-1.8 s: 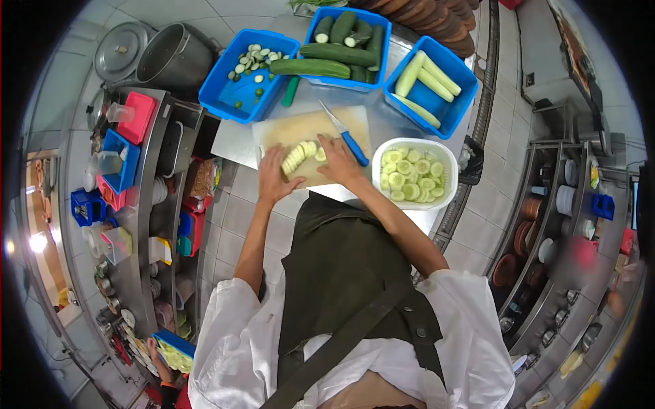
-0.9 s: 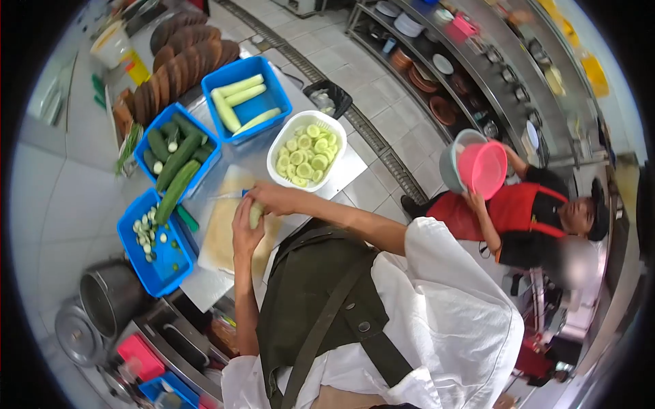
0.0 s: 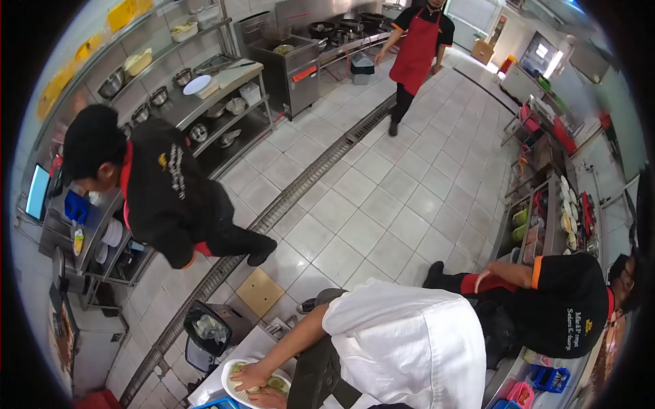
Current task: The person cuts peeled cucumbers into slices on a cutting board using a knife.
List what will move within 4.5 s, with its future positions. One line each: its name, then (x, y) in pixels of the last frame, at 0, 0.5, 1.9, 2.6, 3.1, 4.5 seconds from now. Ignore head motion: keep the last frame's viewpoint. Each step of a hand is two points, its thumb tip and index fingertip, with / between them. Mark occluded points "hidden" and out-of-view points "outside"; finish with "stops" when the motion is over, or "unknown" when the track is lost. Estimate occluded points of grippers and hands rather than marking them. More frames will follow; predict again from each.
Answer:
peeled cucumber: outside outside outside (204, 407) outside (358, 406)
left hand: (258, 373)/(241, 377) outside outside outside outside outside
right hand: (261, 386)/(239, 389) (249, 401)/(229, 405) outside outside outside (337, 405)/(331, 405)

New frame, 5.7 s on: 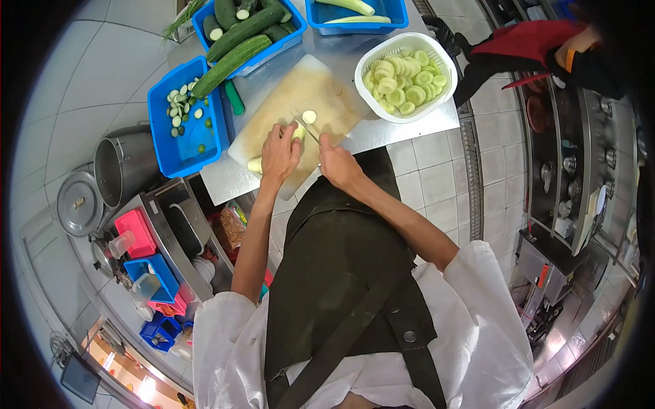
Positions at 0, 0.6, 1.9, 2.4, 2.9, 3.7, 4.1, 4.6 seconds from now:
blue-handled knife: (314, 135) (325, 154) (333, 164) (306, 141) (317, 157) (311, 146) (309, 146) (336, 173)
left hand: (296, 139)/(295, 125) (295, 139)/(294, 129) (293, 143)/(291, 131) (294, 143)/(291, 132) (294, 144)/(290, 135) (298, 147)/(293, 135) (298, 146)/(294, 135) (294, 151)/(291, 141)
right hand: (324, 153)/(326, 145) (336, 172)/(339, 164) (338, 176)/(344, 171) (316, 158)/(318, 151) (327, 173)/(329, 166) (322, 163)/(323, 156) (319, 162)/(320, 154) (341, 183)/(348, 180)

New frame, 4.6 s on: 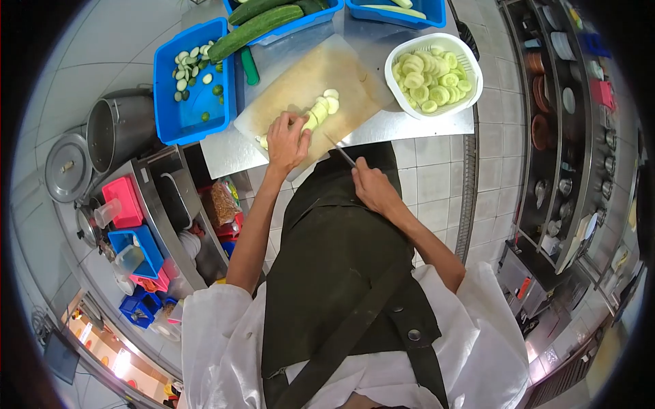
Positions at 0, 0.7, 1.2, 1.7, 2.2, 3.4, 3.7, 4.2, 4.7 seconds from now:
blue-handled knife: (349, 161) (322, 131) (325, 145) (324, 131) (310, 127) (318, 137) (316, 141) (341, 156) (317, 137)
left hand: (309, 131)/(307, 120) (307, 130)/(309, 118) (306, 131)/(307, 122) (301, 136)/(303, 121) (302, 137)/(302, 124) (299, 129)/(297, 118) (298, 128)/(297, 121) (290, 131)/(285, 119) (289, 139)/(284, 125)
right hand: (353, 171)/(360, 169) (331, 152)/(333, 146) (334, 158)/(336, 152) (330, 146)/(336, 145) (320, 151)/(323, 143) (321, 150)/(328, 146) (323, 160)/(327, 149) (347, 165)/(353, 162) (321, 149)/(327, 143)

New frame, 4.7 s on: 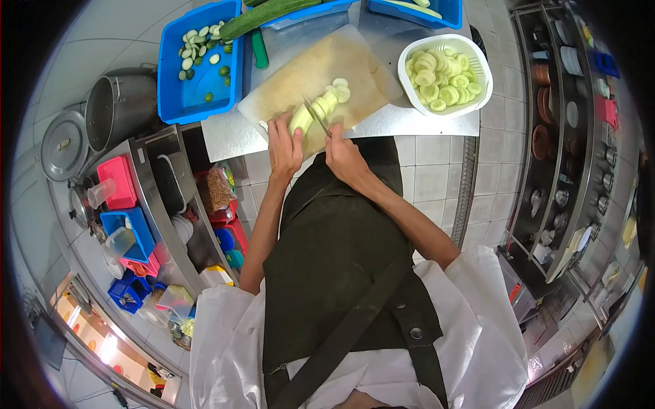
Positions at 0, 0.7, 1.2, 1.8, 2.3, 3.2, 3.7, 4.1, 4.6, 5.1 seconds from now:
blue-handled knife: (323, 126) (318, 121) (314, 123) (311, 121) (347, 153) (307, 121) (351, 157) (337, 127) (318, 90) (405, 113)
peeled cucumber: (300, 122) (297, 125) (295, 126) (293, 125) (292, 126) (291, 128) (290, 124) (299, 125) (300, 120) (318, 101)
left hand: (295, 126)/(291, 111) (303, 120)/(300, 110) (300, 119)/(298, 110) (297, 118)/(295, 113) (298, 121)/(295, 112) (297, 122)/(294, 118) (293, 124)/(289, 114) (306, 128)/(294, 104) (311, 121)/(301, 99) (321, 110)/(311, 89)
right hand: (326, 139)/(333, 133) (327, 145)/(331, 137) (325, 147)/(328, 140) (319, 141)/(324, 138) (351, 165)/(357, 159) (319, 141)/(322, 132) (350, 172)/(357, 160) (307, 114)/(295, 100) (317, 105)/(313, 91) (396, 89)/(397, 81)

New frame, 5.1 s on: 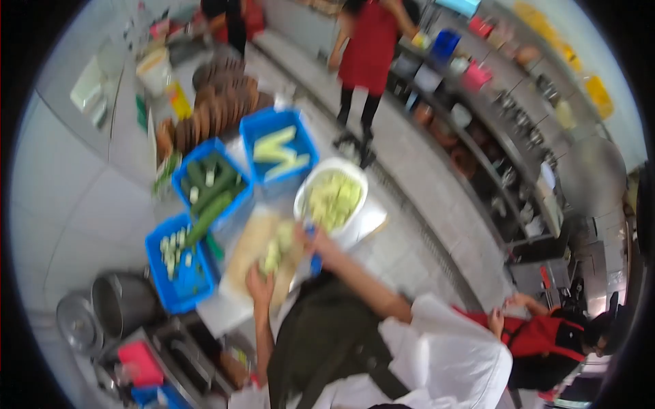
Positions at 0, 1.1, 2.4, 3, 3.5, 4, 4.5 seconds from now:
blue-handled knife: (311, 243) (379, 146) (269, 281) (266, 279) (263, 278) (304, 293) hidden
peeled cucumber: (266, 266) (256, 273) (260, 286) (259, 287) (259, 284) (259, 283) (258, 292)
left hand: (271, 271)/(257, 260) (265, 271)/(252, 261) (261, 284)/(254, 282) (261, 284)/(255, 279) (261, 284)/(257, 280) (261, 283)/(255, 279) (260, 296)/(252, 294)
right hand: (296, 234)/(296, 228) (360, 139)/(368, 145) (280, 291)/(280, 286) (281, 292)/(280, 286) (276, 287)/(277, 283) (315, 297)/(316, 292) (268, 278)/(264, 274)

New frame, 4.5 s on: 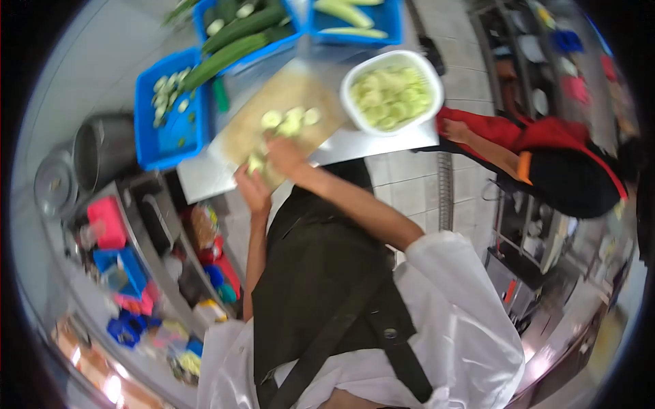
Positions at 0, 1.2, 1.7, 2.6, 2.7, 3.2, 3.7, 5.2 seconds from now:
blue-handled knife: hidden (389, 119) (280, 149) (277, 146) (275, 145) (290, 160) (277, 151) (277, 154)
peeled cucumber: (255, 165) (264, 150) (264, 150) (266, 149) (266, 149) (264, 149) (263, 151) (264, 155)
few cucumber slices: (264, 150) (399, 78) hidden hidden hidden hidden hidden hidden
left hand: (255, 170)/(247, 164) (270, 155)/(261, 144) (266, 152)/(259, 142) (268, 150)/(263, 140) (268, 150)/(264, 140) (266, 150)/(261, 140) (267, 153)/(260, 143) (267, 156)/(261, 147)
right hand: (273, 150)/(269, 145) (380, 103)/(384, 96) (286, 165)/(289, 158) (289, 168)/(289, 161) (285, 163)/(287, 157) (300, 174)/(303, 169) (286, 166)/(288, 159) (285, 167)/(289, 161)

